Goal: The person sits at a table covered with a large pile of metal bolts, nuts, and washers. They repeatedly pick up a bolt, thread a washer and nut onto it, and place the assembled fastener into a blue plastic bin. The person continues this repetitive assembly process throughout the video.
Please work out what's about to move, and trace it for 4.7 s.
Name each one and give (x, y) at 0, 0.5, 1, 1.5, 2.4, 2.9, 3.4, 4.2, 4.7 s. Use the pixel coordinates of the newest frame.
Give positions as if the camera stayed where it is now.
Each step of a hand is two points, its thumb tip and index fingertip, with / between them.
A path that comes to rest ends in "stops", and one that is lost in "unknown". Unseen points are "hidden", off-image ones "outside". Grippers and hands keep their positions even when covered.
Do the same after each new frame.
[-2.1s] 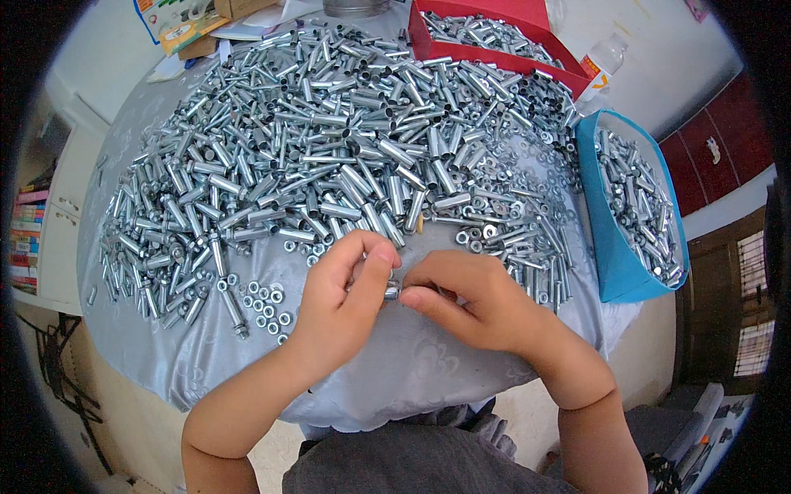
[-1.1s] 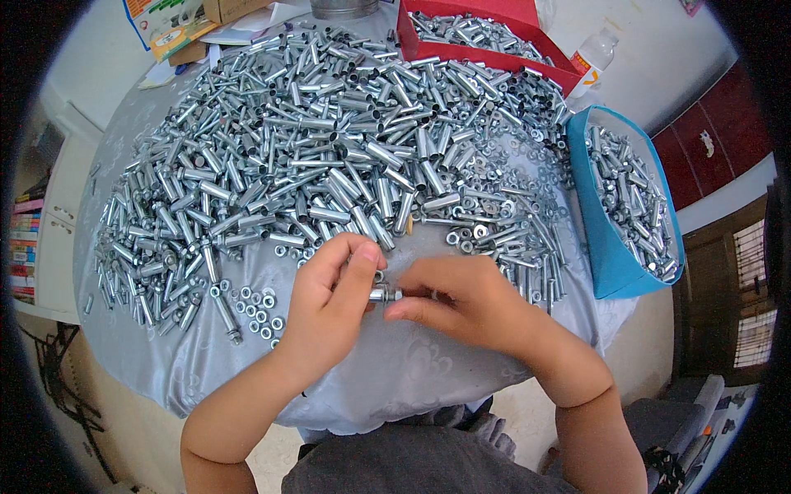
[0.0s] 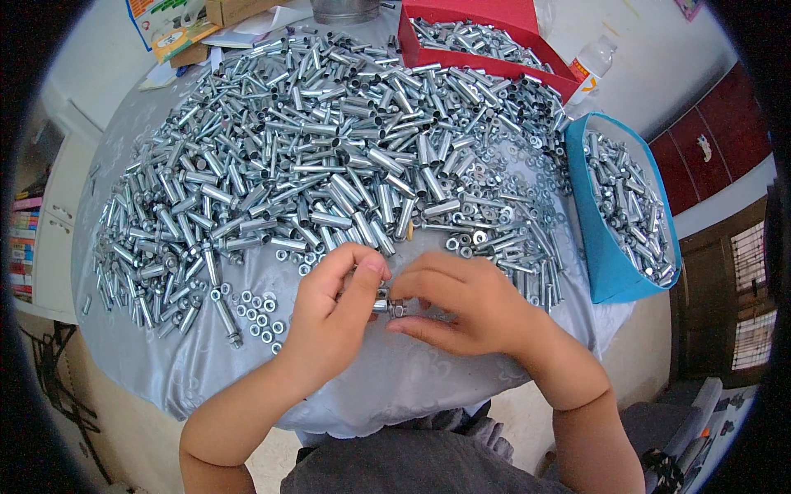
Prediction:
silver sleeve anchor bolt: (379, 305) (381, 304) (384, 308) (383, 308) (412, 298) (420, 297) (332, 183) hidden hidden
left hand: (377, 261)/(386, 278) (376, 261)/(384, 277) (377, 263)/(384, 277) (376, 269)/(383, 278) (395, 281)/(387, 288) (404, 290)/(388, 299) (303, 192)/(329, 241) (403, 258)/(387, 259) (401, 270)/(393, 276)
right hand: (398, 332)/(400, 296) (397, 323)/(401, 293) (403, 326)/(400, 302) (405, 328)/(410, 315) (415, 313)/(425, 308) (434, 277)/(443, 318) (480, 221)/(476, 255) (497, 201)/(514, 168) (478, 204)/(525, 162)

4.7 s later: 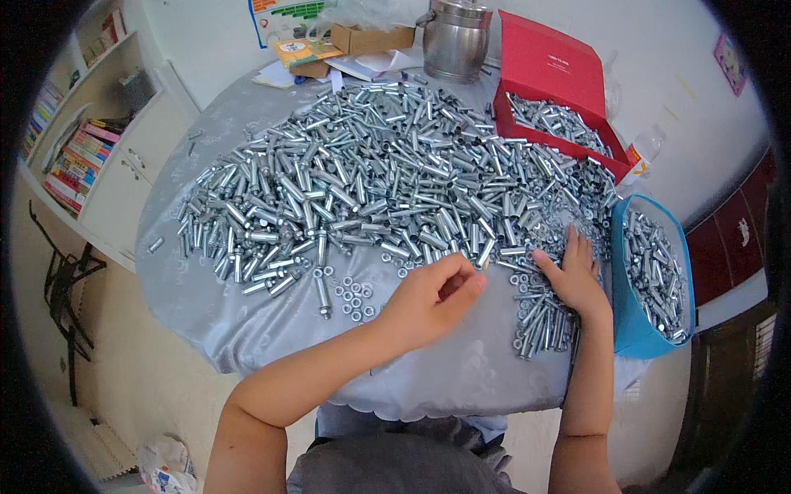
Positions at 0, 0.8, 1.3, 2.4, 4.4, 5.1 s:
handful of nuts and washers: hidden hidden hidden (546, 250) (503, 276) (501, 286)
left hand: (478, 286)/(470, 290) (482, 293)/(471, 298) (482, 291)/(470, 296) (484, 291)/(471, 296) (462, 265)/(452, 267) (474, 387)/(464, 361)
right hand: (536, 256)/(577, 229) (513, 293)/(560, 229) (520, 283)/(548, 230) (534, 258)/(544, 235) (489, 262)/(484, 253) (504, 276)/(501, 255)

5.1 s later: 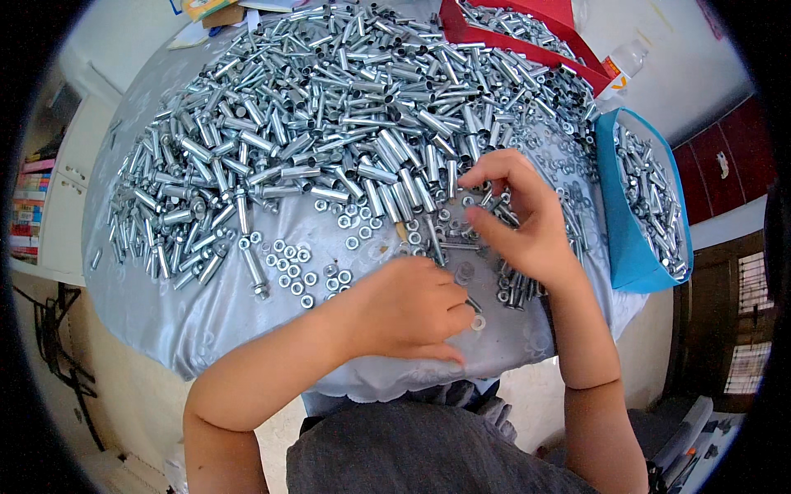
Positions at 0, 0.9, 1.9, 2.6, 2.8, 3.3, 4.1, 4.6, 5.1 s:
handful of nuts and washers: (476, 222) (458, 232) stops
left hand: (459, 352)/(441, 322) (458, 278)/(421, 279) (456, 279)/(422, 281) (456, 274)/(421, 276) (457, 277)/(422, 277) (458, 284)/(423, 282) (459, 286)/(424, 284) (458, 286)/(425, 284) (452, 280)/(422, 279)
right hand: (478, 209)/(471, 182) (510, 185)/(481, 178) (542, 155)/(577, 144) (543, 155)/(569, 144) (545, 161)/(582, 158) (551, 151)/(580, 146) (509, 156)/(547, 115) (494, 149)/(522, 107) (494, 139)/(513, 117)

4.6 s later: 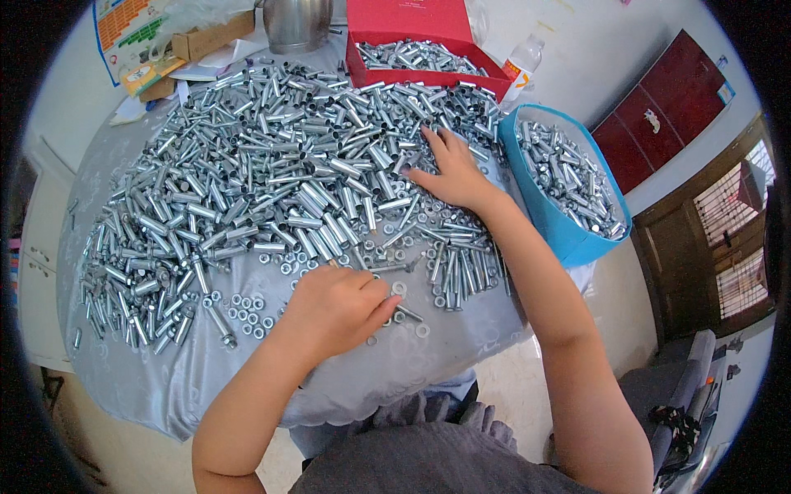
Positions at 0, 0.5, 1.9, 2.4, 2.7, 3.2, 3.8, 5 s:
handful of nuts and washers: (430, 151) (426, 153) (407, 153) (397, 180) (403, 189) (404, 264) stops
left hand: (395, 302)/(365, 307) (389, 299)/(362, 303) (383, 290)/(355, 296) (384, 291)/(355, 296) (385, 291)/(356, 296) (384, 291)/(355, 295) (388, 292)/(361, 294) (387, 271)/(381, 270)
right hand: (408, 176)/(428, 130) (407, 167)/(421, 142) (402, 124)/(396, 143) (388, 151)/(383, 160) (397, 150)/(391, 157) (396, 179)/(388, 179) (386, 181)/(380, 171) (469, 161)/(467, 157)

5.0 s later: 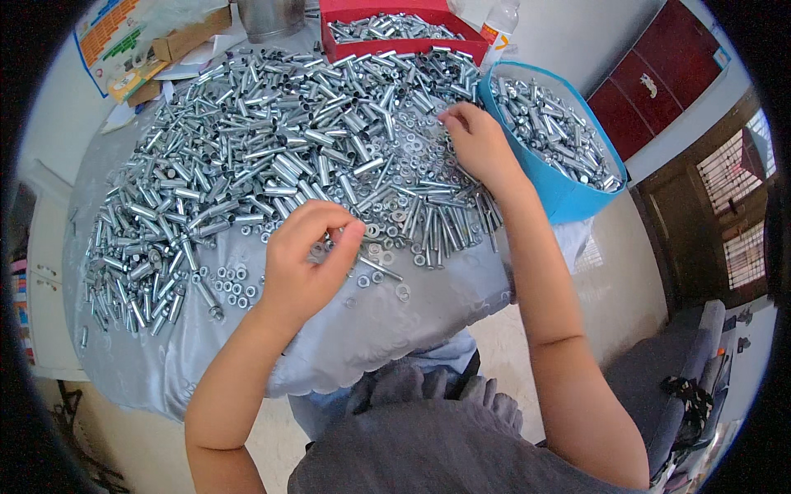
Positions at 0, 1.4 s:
right hand: (445, 121)/(444, 118) (416, 154)/(433, 135)

